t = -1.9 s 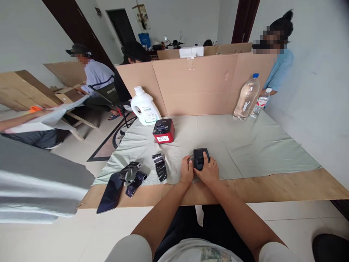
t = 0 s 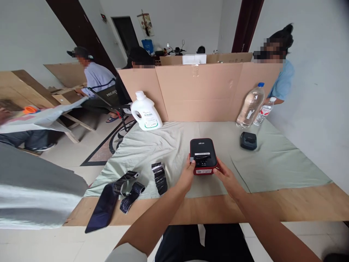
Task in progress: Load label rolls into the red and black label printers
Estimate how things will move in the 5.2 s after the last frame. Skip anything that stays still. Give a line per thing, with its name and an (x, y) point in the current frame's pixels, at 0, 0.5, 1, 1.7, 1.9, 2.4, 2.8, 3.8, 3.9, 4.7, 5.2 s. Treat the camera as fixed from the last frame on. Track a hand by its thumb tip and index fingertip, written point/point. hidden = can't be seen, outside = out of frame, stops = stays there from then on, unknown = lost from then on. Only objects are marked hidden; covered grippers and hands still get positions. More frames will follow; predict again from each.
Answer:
red label printer with black lid: (203, 156) (210, 166) (209, 164) (212, 164) (212, 162) (213, 164) (211, 165) (210, 165) (211, 165) (219, 164) (219, 163)
black label roll with short streaked strip: (159, 177) (159, 177) (159, 177) (159, 177) (159, 177) (159, 177) (159, 177) (161, 176) (163, 174) (212, 161) (208, 164)
black label roll with white-edged strip: hidden hidden hidden hidden hidden hidden (189, 170) (145, 170) stops
right hand: (213, 167)/(213, 155) (223, 171)/(219, 162) (215, 174)/(213, 172) (219, 178)/(219, 167) (220, 177)/(219, 167) (221, 176)/(219, 168) (220, 175)/(219, 168) (220, 174)/(219, 168) (220, 175)/(219, 168) (213, 183)/(215, 177) (217, 177)/(220, 169)

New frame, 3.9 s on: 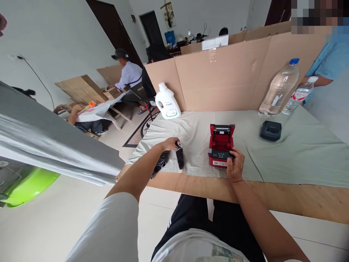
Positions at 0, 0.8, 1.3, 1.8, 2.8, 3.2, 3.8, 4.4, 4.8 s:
black label roll with short streaked strip: (179, 154) (223, 145) (221, 150) (220, 149) hidden hidden hidden hidden hidden
black label roll with white-edged strip: (162, 160) (162, 160) (162, 160) (162, 160) (162, 160) (162, 160) (162, 160) (162, 160) (165, 148)
left hand: (177, 150)/(180, 145) (222, 149)/(226, 145) (221, 148)/(224, 145) (224, 148)/(223, 146) (214, 144)/(217, 141) (211, 151)/(216, 146) (208, 150)/(212, 144) (208, 153)/(209, 147) (176, 139)/(173, 135)
right hand: (230, 158)/(230, 152) (221, 165)/(224, 160) (226, 160)/(229, 153) (224, 156)/(223, 152) (228, 151)/(229, 144) (226, 154)/(227, 148) (222, 157)/(228, 148) (208, 153)/(225, 138) (214, 144)/(226, 132)

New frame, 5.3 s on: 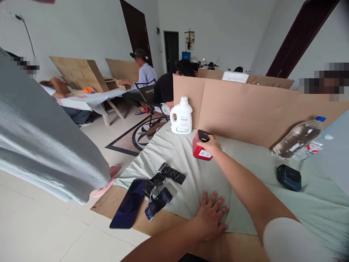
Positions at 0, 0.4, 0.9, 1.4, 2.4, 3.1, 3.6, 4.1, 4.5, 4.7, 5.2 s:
small black label printer: (289, 178) (289, 178) (290, 175) (244, 184) (237, 188) (236, 188) (235, 187) (236, 187) (236, 184) (238, 185) (234, 184)
red label printer with black lid: (213, 162) (194, 148) stops
white label roll with blue print: hidden hidden hidden hidden hidden hidden hidden hidden (241, 182) (241, 183) (236, 176)
left hand: (230, 227)/(230, 207) (226, 225)/(228, 206) (300, 256)/(291, 227) (255, 219)/(255, 221) (229, 183)/(227, 182) (228, 184)/(228, 182) (234, 180)/(235, 169) (234, 172)/(232, 171) (241, 185)/(238, 181) (240, 185)/(237, 180) (237, 183)/(237, 178)

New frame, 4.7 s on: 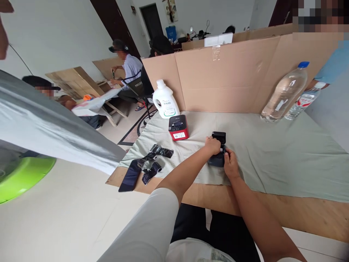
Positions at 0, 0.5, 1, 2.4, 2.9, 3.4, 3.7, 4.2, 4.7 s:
dark purple label roll: (152, 172) (152, 172) (152, 172) (216, 148) (216, 151) (217, 150) (218, 150) hidden hidden
white label roll with blue print: (221, 150) (214, 143) (173, 165) (172, 151) stops
left hand: (219, 151)/(218, 147) (213, 149)/(215, 145) (171, 165)/(176, 162) (215, 149)/(216, 144) (215, 150)/(215, 147) (214, 149)/(217, 146) (215, 144)/(217, 144) (213, 144)/(216, 143) (213, 155)/(217, 150)
right hand: (227, 153)/(225, 149) (225, 153)/(223, 150) (224, 153)/(224, 150) (221, 159)/(218, 154) (223, 158)/(218, 153) (220, 158)/(217, 154) (219, 158)/(218, 154) (218, 158)/(218, 155) (217, 156)/(220, 150)

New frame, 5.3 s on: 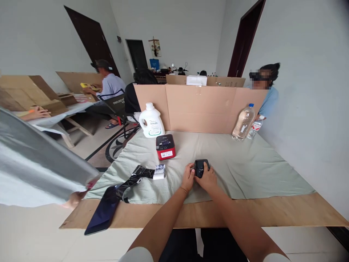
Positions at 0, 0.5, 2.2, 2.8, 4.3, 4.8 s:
small black label printer: (201, 168) (228, 149) (241, 152) stops
red label printer with black lid: (166, 147) (166, 147) (207, 171) stops
left hand: (193, 169)/(194, 164) (206, 187)/(209, 176) (198, 168)/(196, 162) (197, 173)/(203, 166) (202, 155)/(200, 153) (210, 168)/(209, 166)
right hand: (195, 175)/(205, 163) (224, 154)/(234, 148) (212, 181)/(217, 169) (213, 176)/(211, 174) (214, 180)/(219, 169) (213, 180)/(217, 169)

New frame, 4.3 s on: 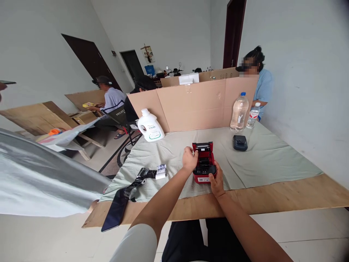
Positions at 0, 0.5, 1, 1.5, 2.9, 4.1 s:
black label roll with short streaked strip: (204, 162) (199, 160) (194, 158) hidden (153, 165) (153, 165)
black label roll with white-edged strip: (148, 173) (148, 173) (148, 173) hidden (197, 166) (203, 167)
left hand: (198, 151)/(196, 149) (208, 162)/(207, 160) (193, 159)/(193, 154) unknown
right hand: (211, 173)/(215, 162) (210, 173)/(214, 162) (210, 173)/(215, 163) (210, 173)/(215, 163) (195, 180)/(201, 166) (205, 177)/(201, 172)

